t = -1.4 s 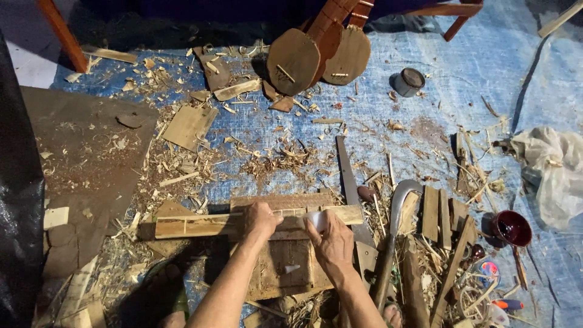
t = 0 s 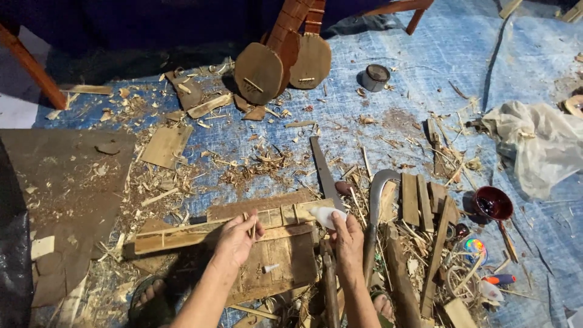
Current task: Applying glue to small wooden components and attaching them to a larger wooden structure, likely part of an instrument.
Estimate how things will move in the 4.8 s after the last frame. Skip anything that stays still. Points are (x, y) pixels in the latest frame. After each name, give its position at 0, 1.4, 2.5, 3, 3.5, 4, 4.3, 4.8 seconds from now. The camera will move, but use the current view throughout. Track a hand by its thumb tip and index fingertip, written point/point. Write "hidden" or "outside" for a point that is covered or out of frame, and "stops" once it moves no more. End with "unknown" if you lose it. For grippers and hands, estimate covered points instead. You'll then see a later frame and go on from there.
white glue bottle: (329, 217) (317, 220) (311, 220) (297, 218) (273, 212) (274, 218) (274, 217) (339, 208)
left hand: (252, 217)/(256, 212) (267, 218)/(264, 223) (263, 214)/(259, 217) (237, 202)/(234, 209) (249, 226)/(248, 215) (250, 225)/(249, 216) (247, 227)/(245, 211) (242, 220)/(240, 222)
right hand: (337, 216)/(332, 218) (324, 220)/(320, 222) (318, 218)/(313, 221) (294, 217)/(299, 224) (263, 214)/(278, 212) (267, 221)/(280, 218) (266, 219)/(281, 218) (343, 215)/(343, 215)

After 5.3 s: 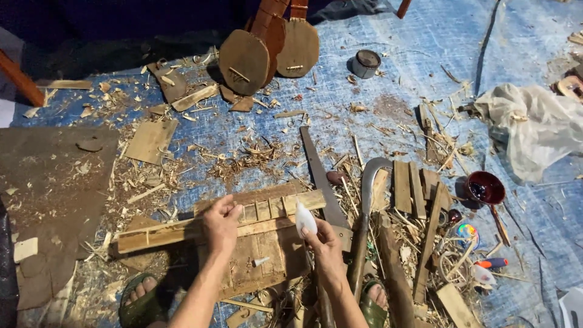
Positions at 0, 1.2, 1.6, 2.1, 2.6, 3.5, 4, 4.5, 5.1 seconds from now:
white glue bottle: (305, 220) (297, 219) (298, 216) (311, 212) (314, 210) (314, 210) (306, 208) (298, 209) (287, 212)
left hand: (240, 209)/(231, 197) (253, 225)/(246, 203) (255, 227)/(244, 195) (254, 232)/(239, 196) (268, 233)/(250, 189) (283, 221)/(273, 192) (256, 236)/(226, 183) (245, 241)/(225, 205) (236, 228)/(232, 207)
right hand: (304, 232)/(305, 220) (298, 231)/(299, 222) (298, 228)/(299, 221) (310, 219)/(312, 213) (316, 217)/(314, 213) (316, 218)/(317, 212) (308, 217)/(310, 211) (303, 214)/(301, 209) (287, 213)/(288, 217)

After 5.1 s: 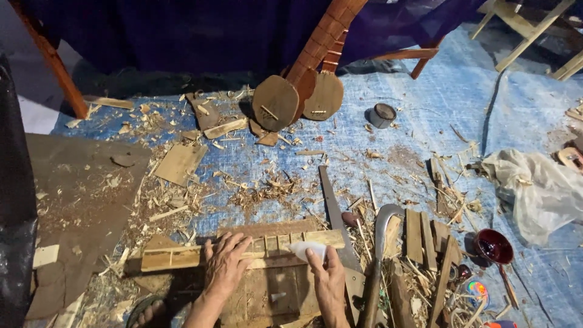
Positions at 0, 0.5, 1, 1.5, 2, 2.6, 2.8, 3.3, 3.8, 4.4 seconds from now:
long wooden instrument neck: (243, 251) (241, 250) (242, 251) (243, 252) (241, 266) (257, 260) stops
white glue bottle: (309, 251) (296, 251) (293, 248) (303, 244) (442, 245) outside outside outside outside outside
small white glue cap: (277, 296) (277, 296) (277, 296) (277, 296) (277, 296) (342, 310) (370, 315) (451, 297) (473, 308) (494, 316)
left hand: (250, 261)/(249, 239) (251, 261)/(249, 240) (251, 263)/(250, 242) (251, 264)/(250, 242) (249, 267)/(244, 254) (308, 290)/(305, 280) (365, 311)/(364, 304) (442, 290)/(437, 287) (469, 305)/(461, 300) (489, 315)/(481, 308)
right hand: (310, 252)/(309, 255) (295, 251)/(305, 259) (291, 249)/(302, 255) (304, 246)/(302, 244) (452, 255)/(439, 241) outside/(466, 318) outside outside outside outside

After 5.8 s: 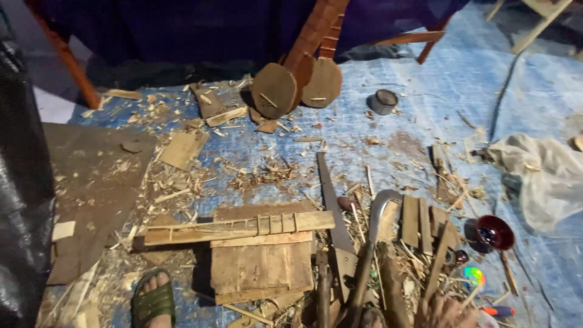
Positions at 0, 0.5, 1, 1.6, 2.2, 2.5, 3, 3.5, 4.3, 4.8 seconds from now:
long wooden instrument neck: (240, 229) (236, 228) (233, 229) (231, 229) (230, 229) (229, 223) (229, 219) (252, 222) (250, 240) (251, 238)
right hand: (445, 300)/(441, 306) (470, 295)/(457, 288) (306, 237)/(309, 215) (290, 232)/(291, 208) (288, 225)/(295, 220) (290, 215)/(296, 214) (290, 200)/(294, 202) (309, 195)/(300, 194) (272, 218)/(265, 206) (272, 219)/(264, 216)

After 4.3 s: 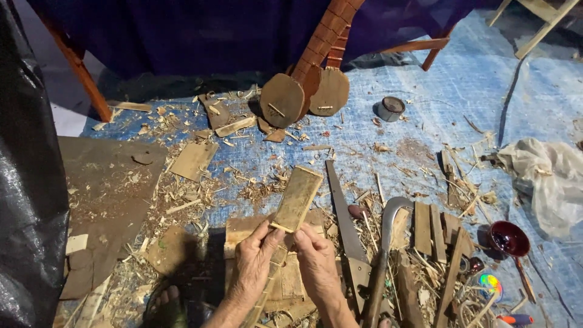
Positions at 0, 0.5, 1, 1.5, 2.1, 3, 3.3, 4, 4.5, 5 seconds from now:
long wooden instrument neck: (275, 260) (276, 258) (249, 231) (218, 246) (224, 254) (232, 244) (231, 244) (231, 246) (238, 247) (240, 242)
left hand: (280, 234)/(280, 219) (281, 231)/(284, 233) (280, 210)/(276, 197) (261, 222)/(257, 212) (276, 227)/(274, 223) (286, 234)/(286, 226) (287, 234)/(286, 229) (286, 235)/(286, 227) (290, 248)/(287, 223) (285, 249)/(286, 223)
right hand: (296, 236)/(288, 222) (296, 237)/(288, 233) (321, 215)/(313, 211) (275, 248)/(282, 221) (286, 276)/(277, 262) (292, 242)/(294, 237) (291, 242)/(293, 236) (294, 243)/(294, 236) (525, 308)/(515, 296) outside

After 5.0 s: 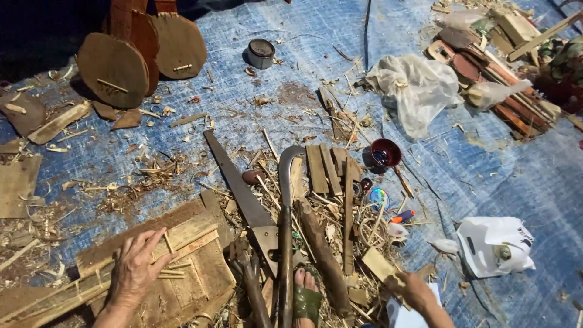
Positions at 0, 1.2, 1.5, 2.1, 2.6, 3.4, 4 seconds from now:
long wooden instrument neck: (102, 278) (84, 293) (83, 291) (85, 293) (88, 294) (78, 292) (74, 290)
white glue bottle: (445, 246) (445, 246) (445, 246) (434, 244) (318, 229) (160, 243) (153, 240)
left hand: (171, 257)/(162, 230) (167, 260)/(156, 233) (166, 260)/(155, 233) (170, 258)/(159, 230) (159, 277)/(139, 245) (129, 276)/(120, 259) (128, 273)/(121, 257)
right hand: (389, 289)/(392, 283) (398, 256)/(398, 248) (397, 254)/(399, 252) (423, 240)/(436, 237) (333, 217)/(319, 224) (159, 255)/(147, 234) (160, 247)/(141, 230)

